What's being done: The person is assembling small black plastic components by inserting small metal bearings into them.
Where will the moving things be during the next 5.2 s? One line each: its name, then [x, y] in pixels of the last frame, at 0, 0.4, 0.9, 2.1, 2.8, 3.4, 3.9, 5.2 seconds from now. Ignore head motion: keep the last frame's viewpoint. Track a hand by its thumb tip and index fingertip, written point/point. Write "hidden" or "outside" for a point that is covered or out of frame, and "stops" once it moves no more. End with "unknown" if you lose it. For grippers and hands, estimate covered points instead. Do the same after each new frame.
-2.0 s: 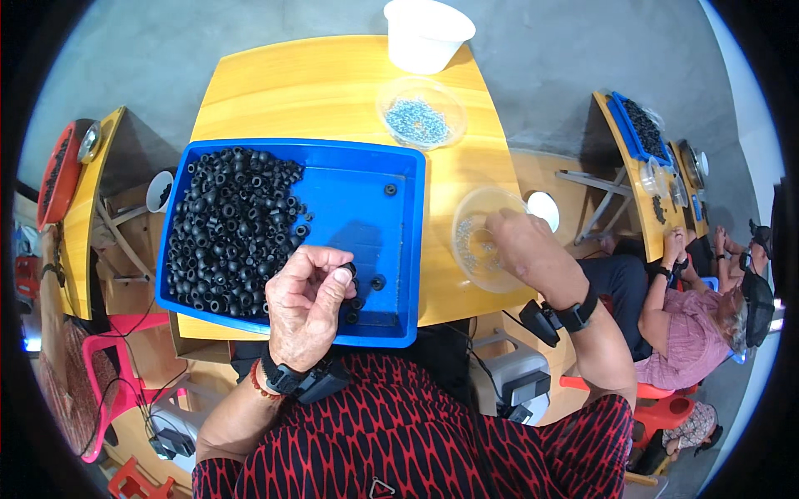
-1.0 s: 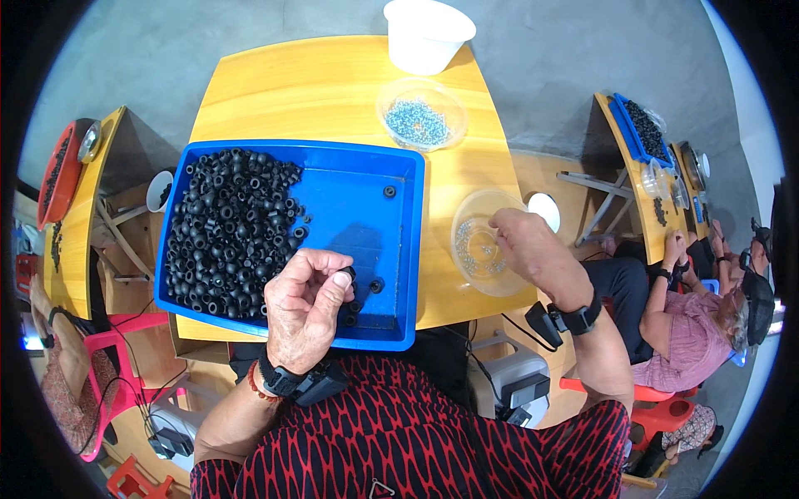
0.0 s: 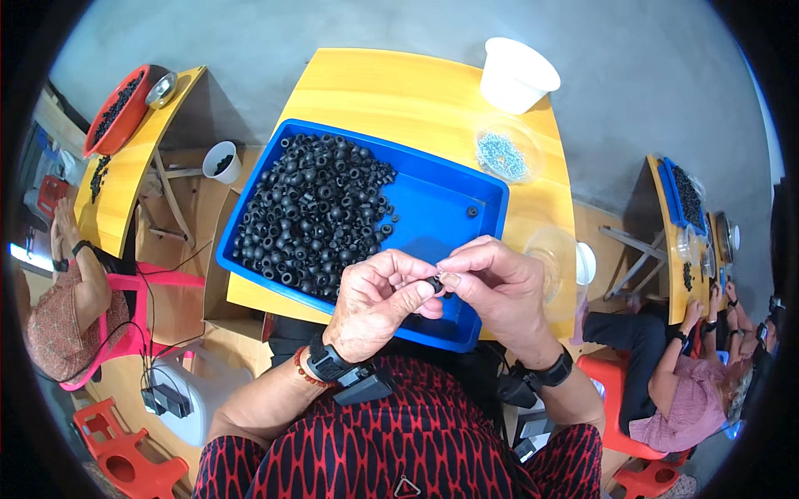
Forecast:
round black plastic shell: [434, 284] [418, 290] [397, 280] [290, 233] [294, 232] [335, 247] [347, 250] [406, 293]
small metal insert: [439, 276] [422, 284] hidden [290, 228] [294, 228] [335, 242] [348, 246] hidden
small black plastic plug: hidden hidden hidden hidden hidden [405, 263] [412, 262] [413, 286]
left hand: [428, 287]/[433, 275] [413, 290]/[417, 277] [392, 281]/[394, 269] [287, 238]/[280, 224] [290, 238]/[283, 222] [332, 252]/[327, 237] [344, 256]/[340, 240] [399, 297]/[402, 280]
right hand: [450, 277]/[450, 268] [437, 287]/[433, 282] [419, 291]/[404, 278] [419, 269]/[413, 261] [415, 289]/[421, 285] [410, 263]/[403, 261] [419, 261]/[411, 257] [424, 289]/[418, 280]

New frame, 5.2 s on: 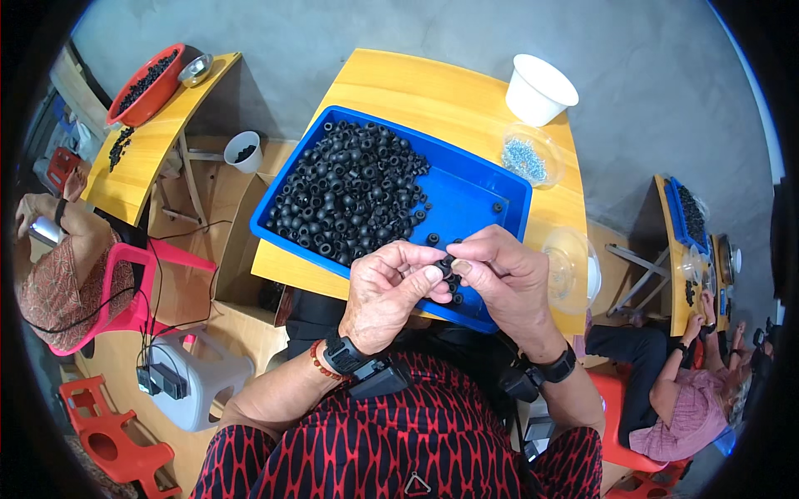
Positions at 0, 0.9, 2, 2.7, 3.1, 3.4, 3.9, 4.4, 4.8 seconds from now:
round black plastic shell: [442, 268] [459, 299] [460, 317] [458, 301] [447, 295] [461, 297] [437, 272] [227, 191] hidden
small black plastic plug: [451, 261] [463, 298] hidden hidden hidden [468, 298] hidden hidden hidden
left hand: [436, 272]/[439, 256] [450, 299]/[452, 293] [454, 306]/[455, 306] [455, 303]/[457, 301] [451, 298]/[449, 297] [449, 293]/[456, 295] [439, 276]/[437, 283] [221, 202]/[220, 196] [221, 248]/[223, 249]
right hand: [460, 264]/[456, 255] [470, 311]/[469, 291] [452, 338]/[462, 300] [465, 322]/[472, 282] [458, 317]/[462, 279] [464, 317]/[470, 282] [445, 302]/[445, 263] [473, 281]/[473, 260] [437, 287]/[427, 273]

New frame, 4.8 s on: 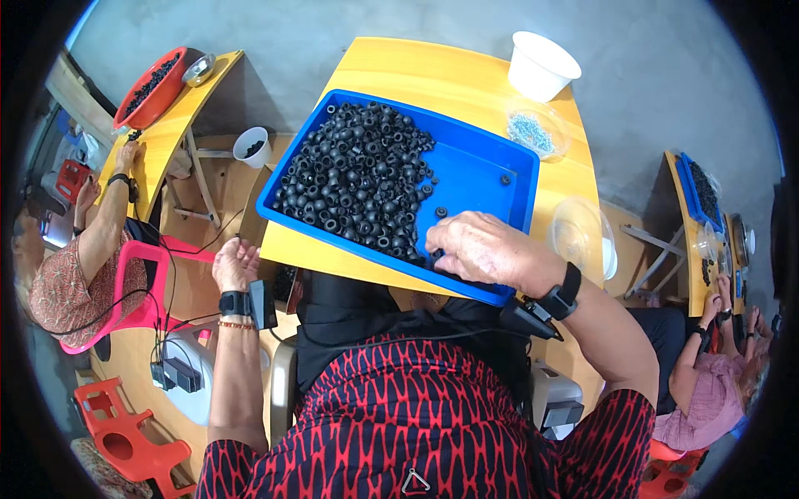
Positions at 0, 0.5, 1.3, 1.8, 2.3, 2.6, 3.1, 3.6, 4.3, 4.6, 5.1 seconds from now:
left hand: [232, 237]/[234, 238] [250, 241]/[251, 240] [209, 219]/[205, 213] [311, 206]/[308, 197] [405, 242]/[403, 234] [409, 240]/[407, 232] [398, 240]/[394, 236] [404, 239]/[404, 234] [446, 222]/[459, 203] [442, 220]/[452, 206] [460, 210]/[464, 198]
right hand: [448, 263]/[439, 250] [429, 255]/[415, 241] [449, 248]/[436, 242] [484, 220]/[471, 209] [465, 242]/[459, 235] [470, 235]/[458, 222] [609, 225]/[606, 220] [581, 247]/[580, 244] [559, 266]/[561, 253] [549, 279]/[547, 260] [540, 283]/[542, 273]

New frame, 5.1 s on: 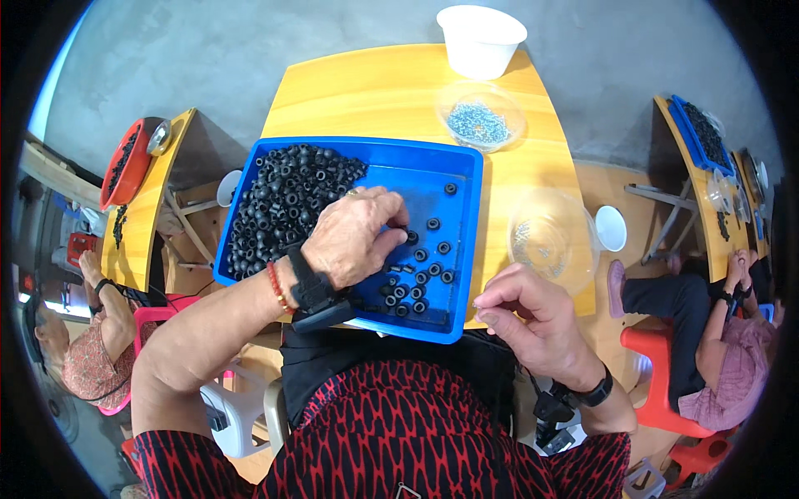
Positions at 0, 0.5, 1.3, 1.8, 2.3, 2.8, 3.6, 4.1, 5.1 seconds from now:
round black plastic shell: [402, 230] [372, 283] [357, 302] [355, 300] [307, 279] [314, 278] [337, 291] [350, 298] [362, 305]
small metal insert: hidden [410, 291] [372, 293] [348, 294] [306, 276] [314, 276] [338, 287] [350, 294] hidden
left hand: [396, 240]/[397, 225] [350, 277]/[369, 268] [342, 294]/[352, 294] [338, 294]/[350, 285] [289, 276]/[306, 261] [300, 279]/[317, 263] [325, 293]/[339, 274] [340, 300]/[351, 283] [353, 307]/[361, 290]
right hand: [489, 312]/[484, 303] [425, 292]/[416, 259] [380, 318]/[336, 289] [376, 303]/[355, 294] [408, 269]/[393, 263] [409, 279]/[403, 277] [367, 281]/[364, 277] [373, 297]/[360, 281] [378, 299]/[359, 292]

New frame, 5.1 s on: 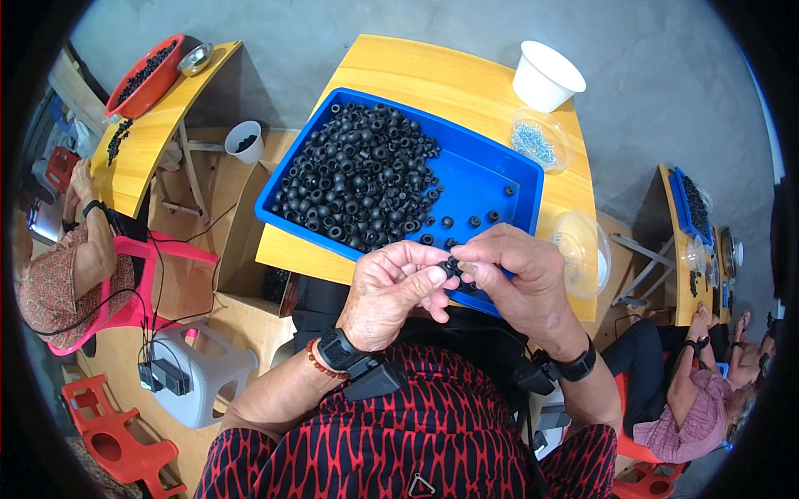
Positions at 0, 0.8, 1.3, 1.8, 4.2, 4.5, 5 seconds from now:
round black plastic shell: [446, 269] [445, 274] [457, 286] [458, 291] [457, 283] [448, 276] [445, 274]
left hand: [438, 270]/[445, 255] [442, 276]/[444, 263] [449, 287]/[452, 276] [455, 291]/[453, 281] [450, 285]/[453, 282] [446, 280]/[446, 281] [443, 275]/[443, 278]
right hand: [473, 263]/[463, 253] [472, 268]/[452, 261] [479, 283]/[466, 276] [482, 290]/[472, 279] [456, 307]/[469, 279] [451, 302]/[451, 259] [450, 295]/[450, 255]

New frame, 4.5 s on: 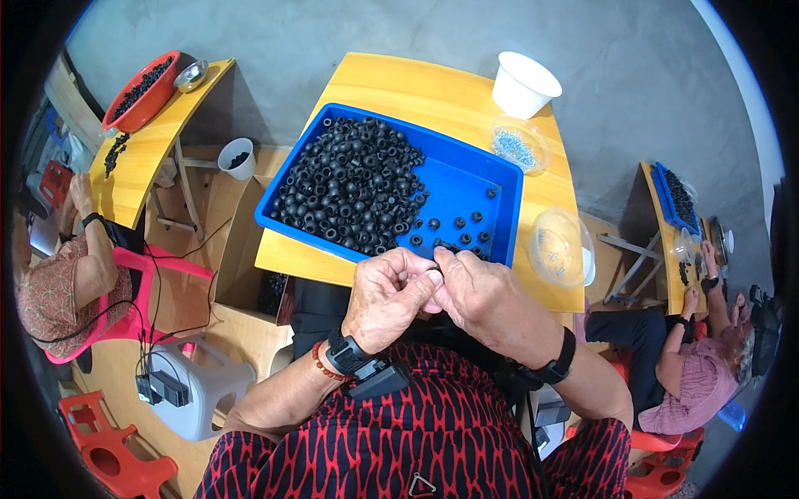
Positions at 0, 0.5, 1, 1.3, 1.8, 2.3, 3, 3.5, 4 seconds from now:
round black plastic shell: [437, 269] [433, 267] [429, 263] [424, 260] [432, 260] [427, 257] [434, 263] [432, 260] [199, 210]
left hand: [435, 273]/[436, 275] [432, 269]/[433, 271] [424, 262]/[427, 267] [420, 259]/[421, 264] [424, 259]/[424, 267] [420, 256]/[420, 262] [427, 260]/[431, 264] [426, 260]/[427, 264] [198, 212]/[196, 214]
right hand: [441, 294]/[438, 253] [439, 287]/[438, 249] [432, 278]/[431, 249] [424, 283]/[428, 249] [431, 273]/[427, 252] [422, 274]/[436, 268] [437, 275]/[447, 265] [434, 271]/[438, 255] [470, 242]/[471, 238]

